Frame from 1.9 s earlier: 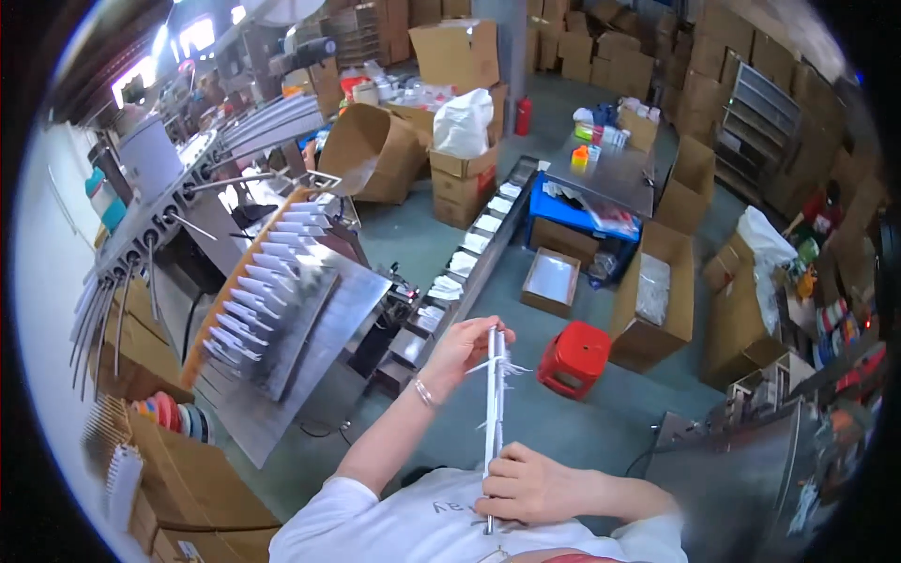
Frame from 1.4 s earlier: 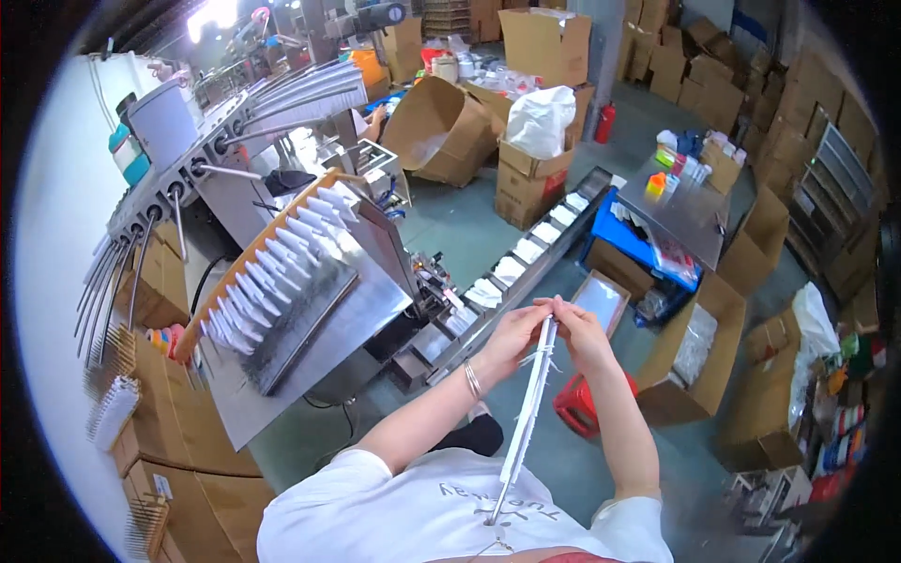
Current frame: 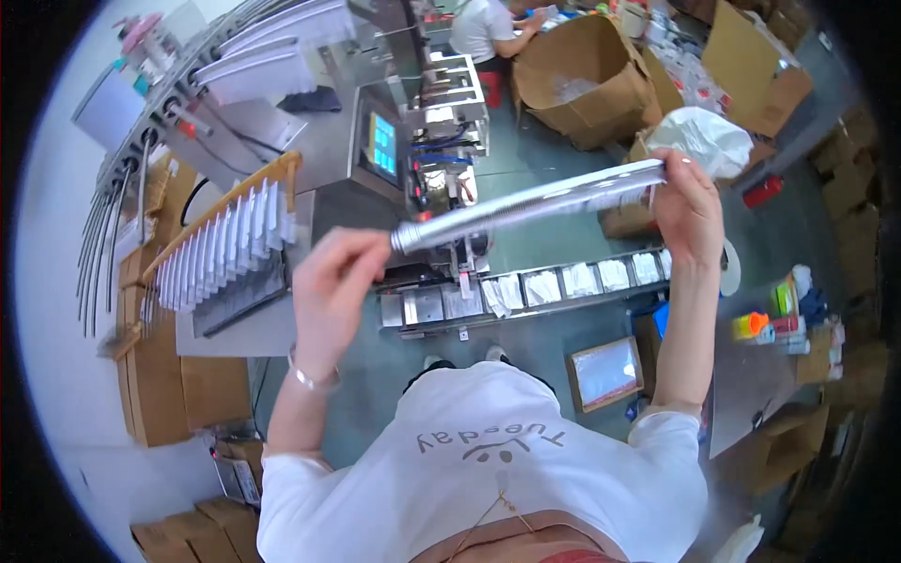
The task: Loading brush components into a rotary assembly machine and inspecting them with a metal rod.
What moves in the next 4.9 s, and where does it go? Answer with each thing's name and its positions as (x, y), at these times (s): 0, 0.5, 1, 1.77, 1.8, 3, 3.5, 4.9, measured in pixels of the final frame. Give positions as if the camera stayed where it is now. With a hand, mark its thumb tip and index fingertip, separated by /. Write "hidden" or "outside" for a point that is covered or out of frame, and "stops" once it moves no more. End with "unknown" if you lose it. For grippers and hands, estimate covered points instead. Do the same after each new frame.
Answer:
metal rod: (528, 203) (466, 131) (450, 90) (299, 146) (297, 145) (299, 148) (385, 161) (251, 449)
bunch of white plastic brush components: (532, 210) (458, 159) (427, 128) (187, 236) (192, 232) (175, 152) (175, 152) hidden
left hand: (386, 260)/(390, 252) (319, 170)/(308, 140) (291, 123)/(288, 103) (214, 167)/(199, 143) (221, 174)/(204, 152) (262, 180)/(239, 180) (260, 140)/(241, 154) (250, 388)/(244, 376)
right hand: (683, 160)/(668, 151) (683, 127)/(667, 115) (713, 138)/(694, 118) (472, 347)/(468, 268) (459, 326)/(451, 251) (367, 243)/(357, 184) (487, 380)/(512, 307) (258, 507)/(259, 496)

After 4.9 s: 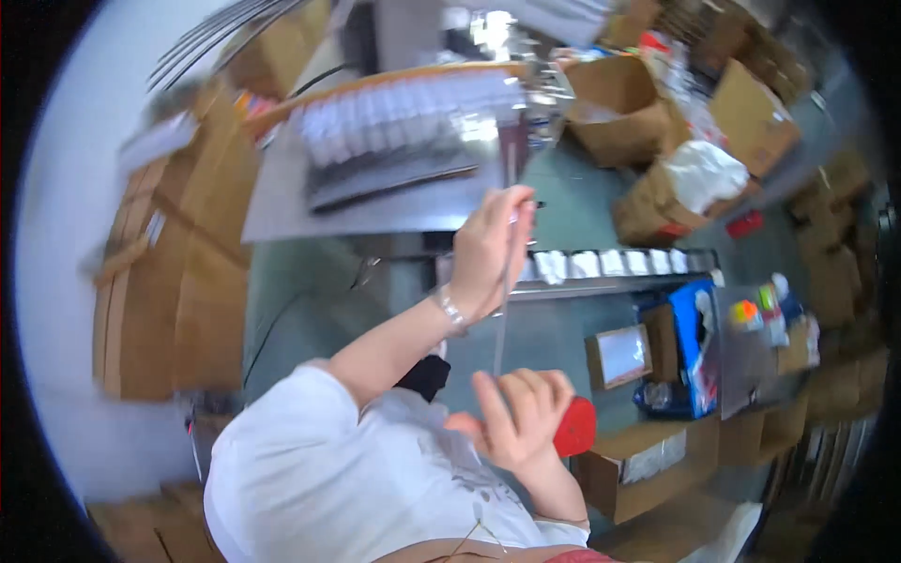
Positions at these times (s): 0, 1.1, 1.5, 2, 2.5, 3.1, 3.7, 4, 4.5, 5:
metal rod: (505, 289) (316, 206) (344, 220) (341, 215) (348, 182) (360, 215) (350, 323) (355, 350) (364, 335) (364, 350)
bunch of white plastic brush components: hidden (325, 148) (336, 274) (337, 217) (344, 179) (357, 216) (355, 319) (367, 343) (369, 329) (372, 346)
left hand: (527, 208)/(527, 191) (309, 158)/(320, 151) (320, 136)/(337, 128) (330, 178)/(344, 176) (330, 135)/(337, 126) (333, 156)/(344, 149) (448, 266)/(447, 278) (453, 282)/(455, 300) (430, 232)/(449, 261) (283, 318)/(280, 315)
right hand: (450, 415)/(485, 378) (310, 263)/(317, 268) (316, 346)/(339, 342) (334, 298)/(346, 302) (355, 241)/(359, 253) (394, 316)/(388, 324) (255, 380)/(261, 374) (456, 299)/(460, 295) (444, 247)/(436, 242) (462, 257)/(449, 264)

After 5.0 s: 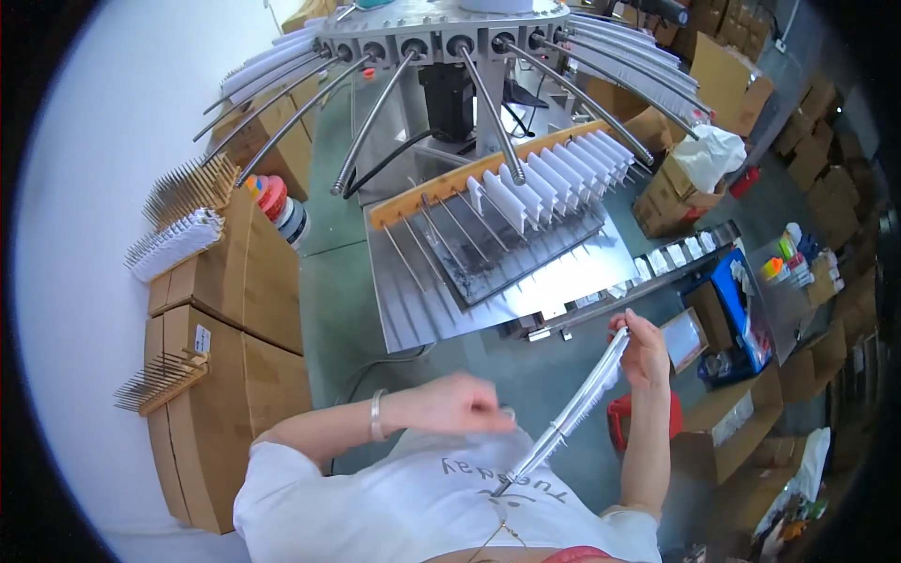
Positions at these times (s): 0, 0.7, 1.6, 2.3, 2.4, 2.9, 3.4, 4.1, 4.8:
metal rod: (566, 415) (631, 383) (716, 283) (763, 238) (766, 237) (753, 205) (761, 169) (743, 147) (678, 92)
bunch of white plastic brush components: (573, 408) (632, 391) (715, 291) (771, 247) (772, 242) (757, 216) (762, 181) (756, 169) (672, 107)
left hand: (506, 420)/(490, 417) (524, 418)/(523, 415) (655, 239)/(657, 224) (758, 223)/(756, 216) (761, 218)/(759, 213) (708, 179)/(705, 172) (705, 140)/(704, 129) (676, 132)/(670, 106) (667, 190)/(659, 162)
right hand: (632, 311)/(623, 319) (741, 332)/(724, 333) (785, 339)/(778, 331) (798, 259)/(791, 255) (796, 257)/(789, 252) (802, 241)/(796, 234) (821, 224)/(815, 214) (801, 220)/(800, 204) (726, 137)/(721, 125)

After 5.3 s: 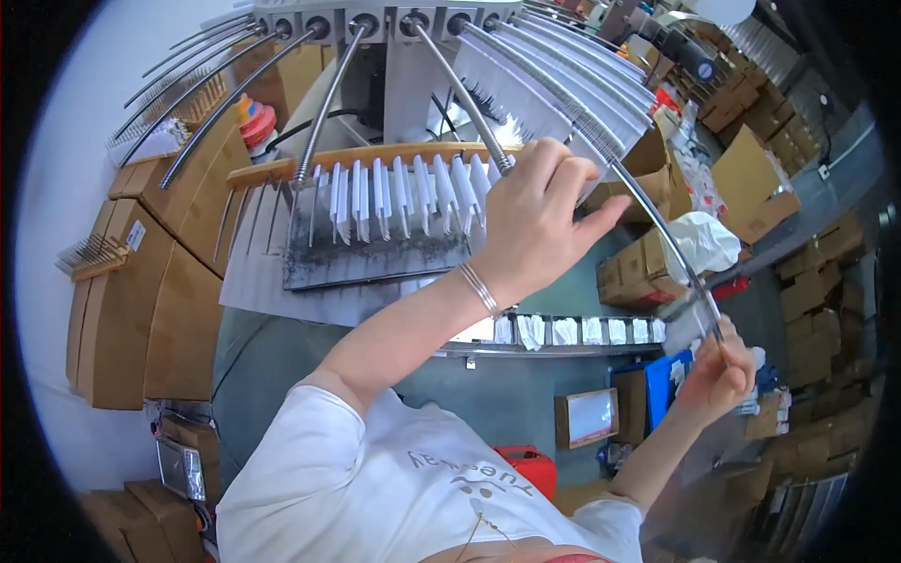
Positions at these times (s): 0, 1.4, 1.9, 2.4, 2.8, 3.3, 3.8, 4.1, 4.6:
metal rod: (673, 246) (439, 376) (261, 325) (345, 316) (337, 302) (366, 317) (371, 330) (380, 321) (379, 275)
bunch of white plastic brush components: hidden hidden (326, 196) (326, 196) (325, 196) (335, 371) (327, 325) (342, 316) (342, 271)
left hand: (611, 200)/(588, 182) (534, 328)/(545, 284) (303, 255)/(280, 209) (343, 211)/(344, 187) (342, 213)/(346, 201) (335, 193)/(346, 188) (357, 272)/(373, 269) (360, 248)/(369, 233) (365, 206)/(375, 192)
right hand: (734, 380)/(724, 349) (554, 326)/(581, 264) (248, 439)/(256, 426) (351, 424)/(352, 407) (341, 390)/(343, 379) (371, 457)/(370, 443) (378, 440)/(376, 432) (388, 413)/(386, 408) (403, 380)/(394, 380)

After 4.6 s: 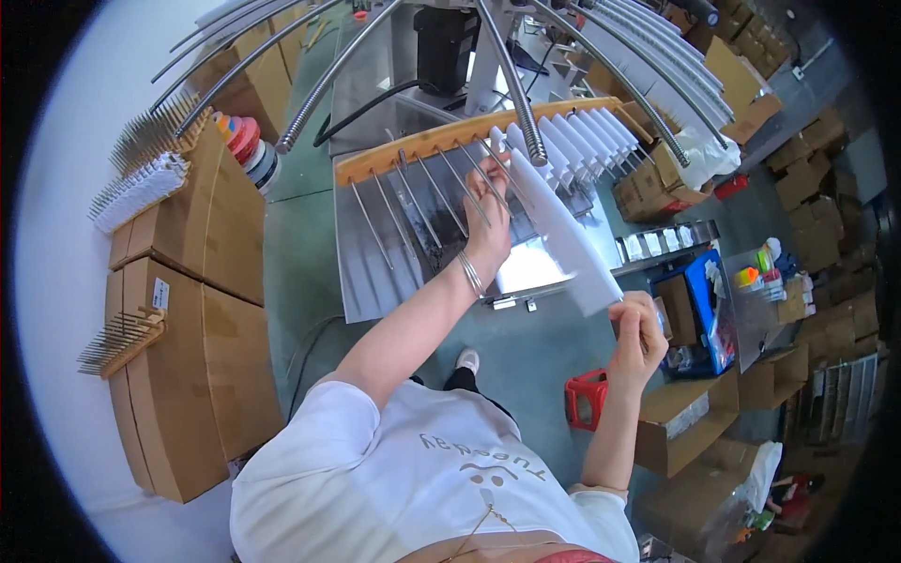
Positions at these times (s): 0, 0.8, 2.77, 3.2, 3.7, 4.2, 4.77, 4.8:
metal rod: (570, 229) (626, 336) (701, 273) (782, 276) (793, 245) (789, 262) (421, 369) (361, 356)
bunch of white plastic brush components: (563, 232) (652, 333) (700, 296) (771, 295) (786, 267) (779, 274) (350, 404) (293, 390)
left hand: (501, 171)/(503, 156) (634, 254)/(635, 264) (601, 226)/(611, 201) (706, 183)/(720, 157) (703, 147)/(728, 120) (705, 171)/(725, 136) (269, 312)/(258, 247) (233, 305)/(217, 245)
right hand: (627, 310)/(615, 315) (609, 423)/(613, 413) (788, 340)/(778, 333) (805, 402)/(805, 382) (812, 379)/(822, 360) (805, 402)/(815, 390) (640, 541)/(660, 549) (608, 538)/(625, 543)

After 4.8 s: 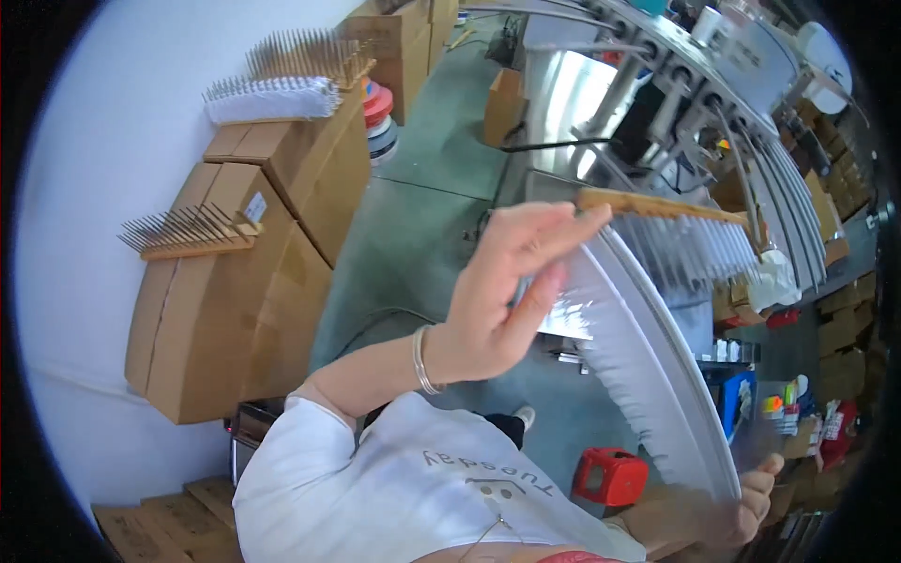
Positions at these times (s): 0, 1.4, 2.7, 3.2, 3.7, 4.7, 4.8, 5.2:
metal rod: (686, 352) (341, 27) outside outside outside outside (377, 17) (363, 28)
bunch of white plastic brush components: (655, 366) (338, 27) outside outside outside outside stops
left hand: (563, 273)/(579, 212) outside outside outside (457, 9)/outside (447, 8)/outside stops
right hand: (734, 516)/(743, 519) (174, 91)/(176, 100) outside outside outside outside outside outside

